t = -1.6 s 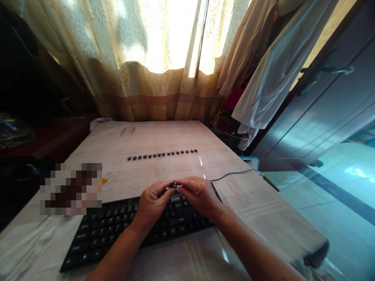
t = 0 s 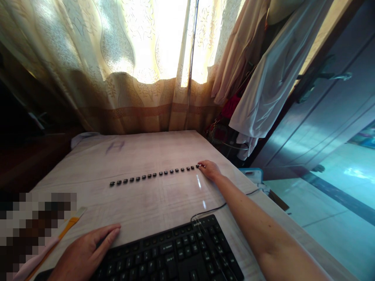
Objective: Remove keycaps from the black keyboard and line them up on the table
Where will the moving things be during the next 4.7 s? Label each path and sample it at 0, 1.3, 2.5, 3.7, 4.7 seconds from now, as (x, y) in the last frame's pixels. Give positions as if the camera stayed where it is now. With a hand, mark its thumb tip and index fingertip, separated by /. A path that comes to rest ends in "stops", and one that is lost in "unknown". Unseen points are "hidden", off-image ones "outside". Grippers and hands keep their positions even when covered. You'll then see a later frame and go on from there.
black keyboard: (159, 261) outside outside outside outside
wire keycap puller: (202, 233) hidden (201, 241) (253, 227) (241, 221)
left hand: (116, 231)/(121, 229) (50, 263)/(64, 247) outside/(88, 263) outside/(99, 270) outside
right hand: (200, 167)/(197, 164) (198, 221)/(189, 207) (172, 264)/(168, 255) (224, 229)/(223, 222) (219, 232)/(222, 222)

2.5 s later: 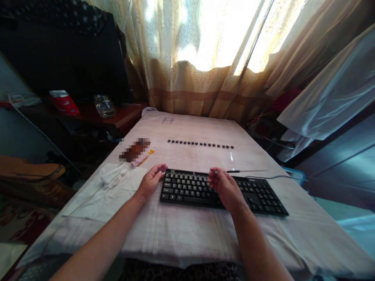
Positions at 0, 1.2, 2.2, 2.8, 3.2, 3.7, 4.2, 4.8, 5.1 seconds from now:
wire keycap puller: (233, 172) (274, 179) (265, 177) (257, 174) (231, 167) (228, 163) (239, 162) (257, 163) (264, 166)
left hand: (164, 170)/(165, 166) (168, 195)/(168, 173) (163, 181)/(166, 176) (163, 180)/(167, 177) (161, 167)/(165, 165) (166, 165)/(167, 164) (168, 168)/(169, 170) stops
right hand: (217, 169)/(211, 171) (251, 170)/(250, 172) (246, 174)/(249, 174) (243, 171)/(245, 170) (220, 164)/(220, 168) (219, 162)/(219, 164) (233, 157)/(232, 162) (252, 157)/(249, 161) (259, 158)/(257, 162)

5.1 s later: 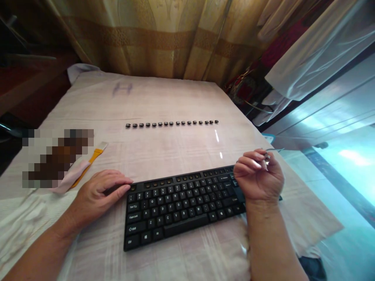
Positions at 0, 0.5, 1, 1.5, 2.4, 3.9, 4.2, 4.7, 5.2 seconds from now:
wire keycap puller: (267, 156) (268, 157) (269, 157) (272, 158) (264, 155) (281, 163) (304, 170) (302, 170) (295, 167)
left hand: (129, 187)/(130, 185) (128, 188)/(130, 184) (128, 188)/(130, 184) (129, 188)/(130, 184) (130, 189)/(130, 184) (123, 184)/(118, 181) (121, 184)/(118, 181) stops
right hand: (268, 150)/(263, 155) (267, 153)/(268, 154) (269, 153)/(269, 154) (271, 154)/(271, 154) (251, 152)/(247, 156) (270, 154)/(262, 156) (290, 160)/(287, 160) (289, 161)/(287, 161) (280, 158)/(278, 159)

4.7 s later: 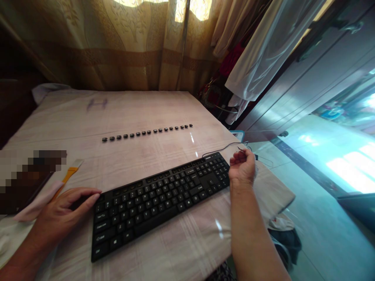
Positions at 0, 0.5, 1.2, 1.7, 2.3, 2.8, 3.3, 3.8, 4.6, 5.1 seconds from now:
wire keycap puller: (254, 156) (248, 154) (201, 154) (169, 149) (177, 151) (189, 150) stops
right hand: (245, 150)/(244, 151) (238, 149)/(237, 150) (189, 154)/(191, 154) (159, 152)/(162, 153) (170, 150)/(172, 152) (186, 144)/(187, 148) stops

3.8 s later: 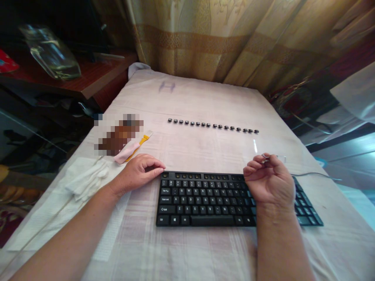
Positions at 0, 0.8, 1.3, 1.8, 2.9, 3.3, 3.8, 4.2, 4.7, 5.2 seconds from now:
wire keycap puller: (268, 159) (268, 159) (269, 159) (272, 159) (224, 160) (182, 167) (168, 172) (171, 169) stops
left hand: (162, 169)/(163, 170) (162, 170)/(163, 170) (162, 170)/(163, 171) (162, 170)/(163, 171) (158, 171)/(164, 171) (153, 160)/(158, 159) (153, 161)/(159, 160) (153, 162)/(159, 161) (155, 163)/(160, 163) (160, 173)/(165, 173)
right hand: (268, 153)/(268, 157) (267, 154)/(267, 158) (267, 154)/(268, 158) (265, 154)/(266, 156) (215, 162)/(214, 160) (174, 173)/(175, 169) (166, 180)/(161, 179) stops

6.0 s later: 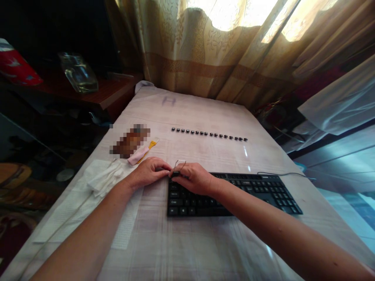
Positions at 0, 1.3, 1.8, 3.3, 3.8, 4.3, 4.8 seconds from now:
wire keycap puller: (176, 173) (180, 167) (180, 173) (200, 159) (211, 173) (212, 179) (214, 180)
black keycap: (172, 179) (172, 179) (172, 179) (172, 179) (175, 181) (171, 163) (165, 151)
left hand: (169, 172)/(171, 173) (171, 173)/(172, 173) (172, 175)/(174, 175) (171, 173)/(173, 174) (179, 188)/(177, 184) (170, 167)/(170, 167) (165, 154)/(163, 152)
right hand: (173, 179)/(170, 179) (176, 173)/(173, 175) (176, 178)/(172, 181) (194, 161)/(191, 159) (214, 177)/(209, 171) (220, 181)/(211, 175) (227, 170)/(219, 169)

